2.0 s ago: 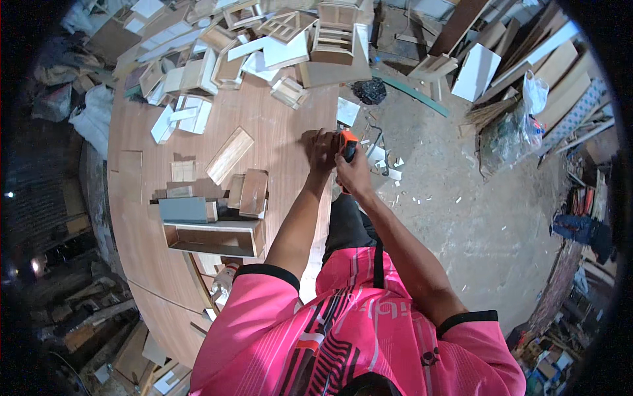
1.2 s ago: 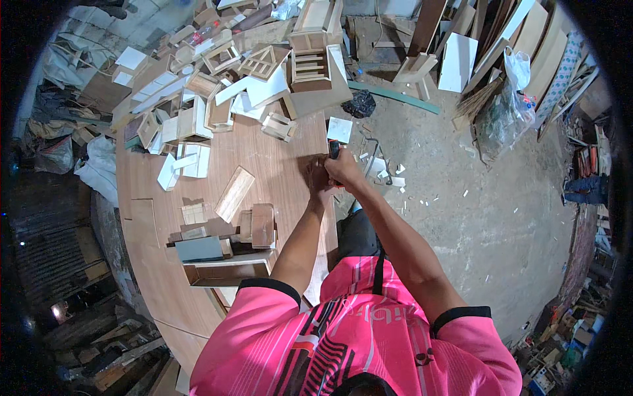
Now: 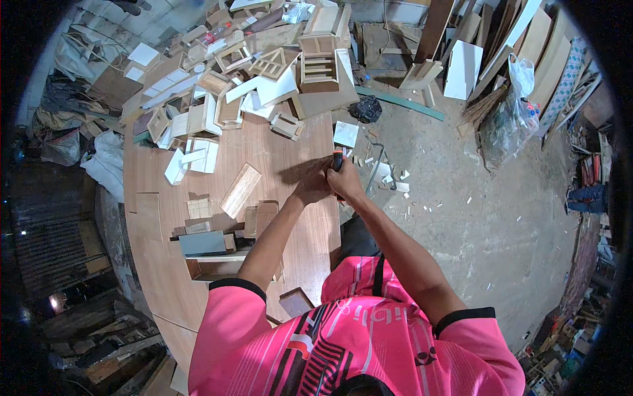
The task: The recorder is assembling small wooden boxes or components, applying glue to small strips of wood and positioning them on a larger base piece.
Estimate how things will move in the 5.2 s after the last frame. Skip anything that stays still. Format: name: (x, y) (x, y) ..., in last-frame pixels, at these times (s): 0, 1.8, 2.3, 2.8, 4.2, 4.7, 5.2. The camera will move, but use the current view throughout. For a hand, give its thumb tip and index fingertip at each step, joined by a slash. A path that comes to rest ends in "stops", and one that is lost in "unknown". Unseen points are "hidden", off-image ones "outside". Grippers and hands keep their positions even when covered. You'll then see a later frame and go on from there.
hand saw with orange and black handle: (338, 159) (346, 171) (341, 164) (346, 159) (346, 200) (345, 201) (351, 189)
left hand: (337, 189)/(338, 170) (327, 162)/(330, 164) (339, 156)/(339, 155) (340, 151)/(335, 153) (331, 150)/(328, 156) stops
right hand: (328, 171)/(334, 164) (336, 189)/(338, 183) (337, 179)/(340, 175) (338, 172)/(341, 168) (341, 234)/(345, 221) (335, 237)/(340, 217) (343, 224)/(345, 215)

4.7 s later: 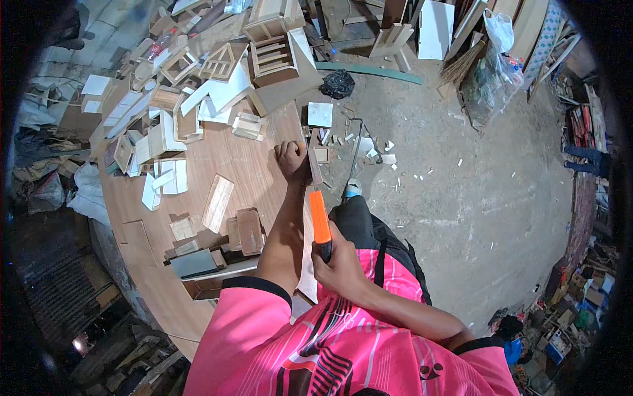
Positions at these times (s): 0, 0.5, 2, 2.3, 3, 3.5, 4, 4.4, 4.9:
hand saw with orange and black handle: (318, 208) (323, 192) (316, 217) (320, 185) (320, 183) (314, 146) (315, 145) (301, 147) (314, 143)
right hand: (315, 249)/(315, 228) (321, 233)/(321, 222) (317, 251)/(317, 235) (319, 227)/(320, 216) (317, 217)/(320, 205) (303, 161)/(301, 154) (299, 155)/(303, 157) (291, 156)/(299, 163) (295, 158)/(299, 166)

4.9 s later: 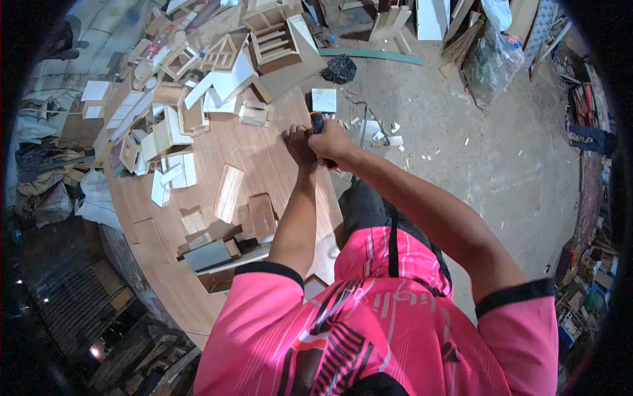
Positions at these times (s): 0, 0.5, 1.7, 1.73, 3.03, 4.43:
hand saw with orange and black handle: (318, 126) (312, 132) (299, 116) (304, 116) (312, 132) (312, 130)
left hand: (307, 133)/(302, 139) (309, 129)/(303, 136) (310, 131)/(306, 132) (307, 131)/(304, 133) (318, 132)/(311, 137) (321, 129)/(309, 132)
right hand: (300, 143)/(304, 150) (301, 139)/(305, 145) (301, 127)/(305, 131) (299, 127)/(301, 132) (305, 139)/(309, 142) (303, 137)/(307, 133)

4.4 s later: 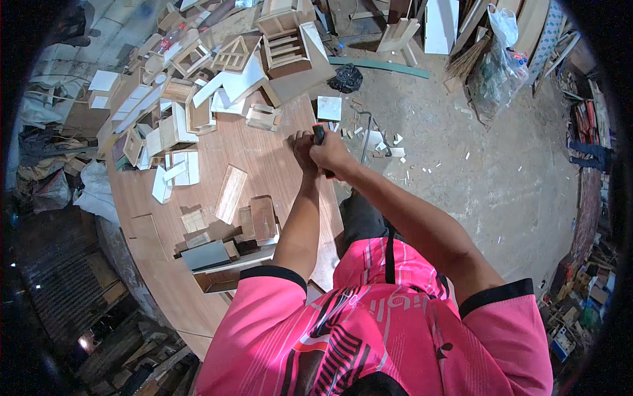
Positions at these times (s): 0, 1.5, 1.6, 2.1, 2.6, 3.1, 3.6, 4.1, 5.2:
hand saw with orange and black handle: (318, 137) (314, 143) (322, 134) (318, 126) (309, 119) (314, 137) (321, 123) (319, 132) (312, 128)
left hand: (327, 137)/(315, 139) (309, 138)/(303, 145) (323, 134)/(317, 140) (318, 138)/(311, 145) (321, 139)/(309, 140) (318, 137)/(312, 142) (331, 136)/(319, 137) (321, 136)/(310, 140) (317, 145)/(308, 146)
right hand: (310, 144)/(313, 139) (307, 156)/(308, 155) (317, 146)/(317, 143) (310, 141)/(313, 140) (299, 132)/(305, 135) (307, 151)/(311, 150) (310, 134)/(316, 136) (314, 144)/(315, 146) (298, 140)/(305, 149)

